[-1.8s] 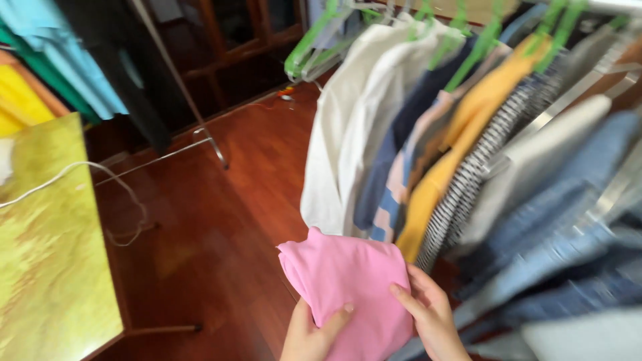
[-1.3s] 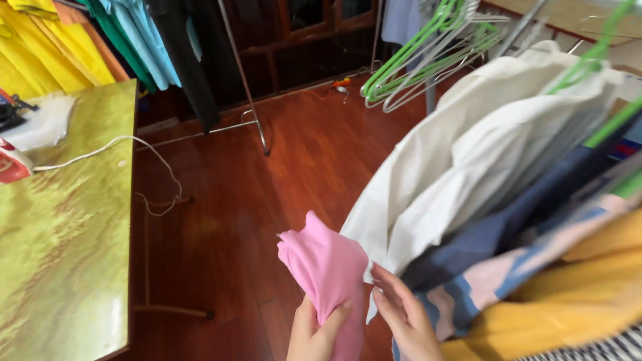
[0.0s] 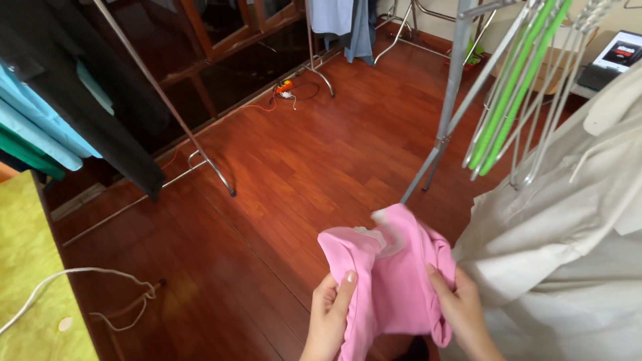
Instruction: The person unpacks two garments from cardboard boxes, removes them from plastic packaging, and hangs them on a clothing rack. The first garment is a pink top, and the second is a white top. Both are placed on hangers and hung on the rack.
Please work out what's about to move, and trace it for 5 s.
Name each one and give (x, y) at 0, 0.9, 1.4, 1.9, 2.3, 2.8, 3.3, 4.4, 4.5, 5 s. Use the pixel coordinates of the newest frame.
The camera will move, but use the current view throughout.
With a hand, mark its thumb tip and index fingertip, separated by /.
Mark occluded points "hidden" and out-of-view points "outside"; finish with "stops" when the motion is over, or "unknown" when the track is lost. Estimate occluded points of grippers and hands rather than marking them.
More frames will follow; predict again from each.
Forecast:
pink top with lace trim: (389, 281) (405, 287) (450, 317) (437, 299) (392, 273) (324, 232) (349, 249) (318, 211) (343, 243) (344, 277)
white wire hanger: hidden hidden (538, 113) (538, 113) (538, 113) (541, 93) (594, 101) (405, 261) (411, 270) (464, 276)
left hand: (353, 275)/(352, 295) (387, 313)/(383, 318) (396, 308)/(400, 300) (314, 280)/(312, 273) (296, 225)/(293, 214) (347, 201)/(344, 183) (337, 208)/(336, 195) (367, 249)/(386, 223) (361, 224)/(364, 185) (383, 232)/(356, 229)
right hand: (431, 269)/(430, 262) (446, 245)/(419, 246) (512, 253)/(509, 287) (554, 232)/(551, 257) (484, 250)/(501, 275) (540, 97)/(542, 98) (546, 158)/(565, 118) (426, 308)/(416, 264) (437, 322)/(427, 274) (410, 308)/(387, 310)

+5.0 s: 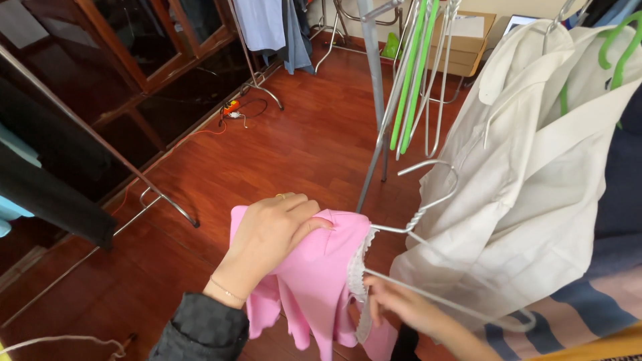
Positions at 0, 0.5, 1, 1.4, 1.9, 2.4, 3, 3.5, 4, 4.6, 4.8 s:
pink top with lace trim: (313, 276) (279, 279) (312, 284) (360, 292) (435, 271) (469, 220) (419, 188) (413, 177) hidden hidden hidden
white wire hanger: (411, 246) (295, 241) (331, 242) (397, 248) (457, 221) (523, 86) (476, 62) (461, 62) hidden hidden hidden
left hand: (329, 221)/(305, 224) (213, 250)/(205, 251) (262, 256)/(253, 270) (277, 228)/(272, 235) (420, 204)/(415, 172) (416, 208)/(426, 195) (393, 227)/(404, 219) (428, 277)/(433, 268) outside outside outside
right hand: (374, 288)/(356, 296) (407, 286)/(408, 280) (402, 264)/(394, 251) (460, 272)/(465, 287) (501, 312)/(475, 286) (525, 169)/(514, 148) (436, 126)/(454, 104) outside/(589, 337) outside unknown

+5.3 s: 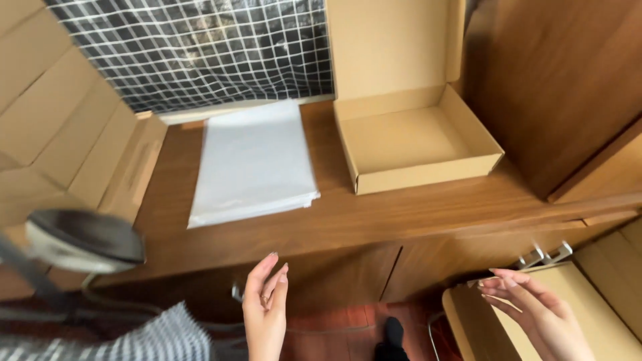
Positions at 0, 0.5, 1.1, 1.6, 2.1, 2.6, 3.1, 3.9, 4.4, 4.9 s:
cardboard mailer box: (409, 125) (409, 125) (405, 118) (413, 104) (426, 123) (423, 121) (415, 144) (440, 66) (433, 79) (434, 68)
left hand: (282, 279)/(274, 260) (328, 152)/(328, 143) (353, 62)/(336, 52) (346, 63)/(340, 67) (336, 148)/(353, 153) (343, 171)/(344, 167) (350, 192)/(340, 187) (332, 95)/(331, 84) (345, 89)/(326, 81) (330, 57)/(339, 52)
right hand: (510, 283)/(494, 274) (504, 164)/(502, 160) (489, 163)/(489, 162) (488, 154)/(488, 155) (531, 129)/(511, 150) (495, 94)/(497, 102) (494, 152)/(491, 155) (563, 41)/(524, 44) (541, 56)/(525, 63) (576, 16)/(540, 20)

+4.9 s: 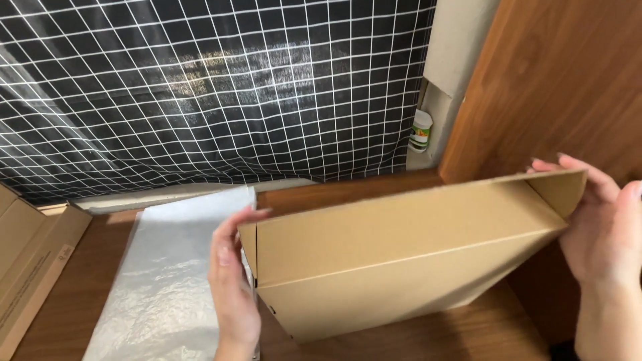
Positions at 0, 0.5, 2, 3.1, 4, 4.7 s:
cardboard mailer box: (406, 251) (365, 339) outside hidden outside outside
left hand: (225, 245)/(256, 213) (247, 301)/(271, 287) outside outside outside outside
right hand: (635, 186)/(565, 161) (598, 277)/(604, 244) unknown

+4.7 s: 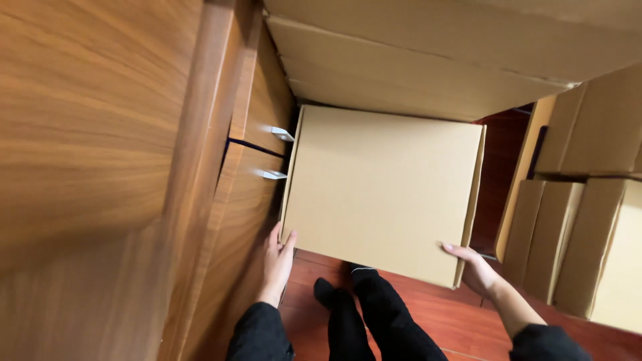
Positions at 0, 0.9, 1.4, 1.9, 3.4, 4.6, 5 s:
cardboard mailer box: (381, 193) (441, 322) outside outside outside outside outside
left hand: (294, 230)/(279, 223) outside/(305, 351) outside outside outside outside outside
right hand: (441, 241)/(438, 240) (550, 340)/(530, 332) outside outside outside outside outside

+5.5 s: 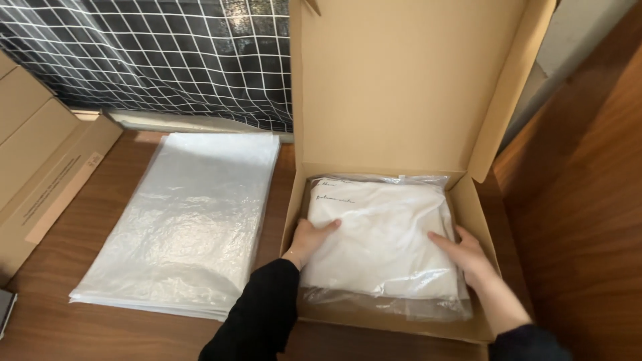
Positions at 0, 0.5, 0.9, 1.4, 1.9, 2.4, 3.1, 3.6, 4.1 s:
white top in clear plastic bag: (381, 243) (398, 227) (256, 220) (199, 135) (192, 189) (209, 185) (214, 216) (210, 206) (213, 209)
left hand: (342, 221)/(315, 223) (316, 205)/(303, 189) (136, 184)/(150, 164) (91, 176)/(149, 184) (158, 157)/(176, 162) (175, 158)/(183, 158) (155, 270)/(163, 242) (189, 287)/(200, 278) (239, 297)/(231, 298)
right hand: (424, 232)/(456, 230) (463, 228)/(458, 220) (311, 230)/(315, 213) (191, 165)/(211, 115) (146, 226)/(150, 226) (177, 233)/(174, 220) (249, 272)/(258, 260) (253, 294)/(242, 284) (252, 304)/(250, 298)

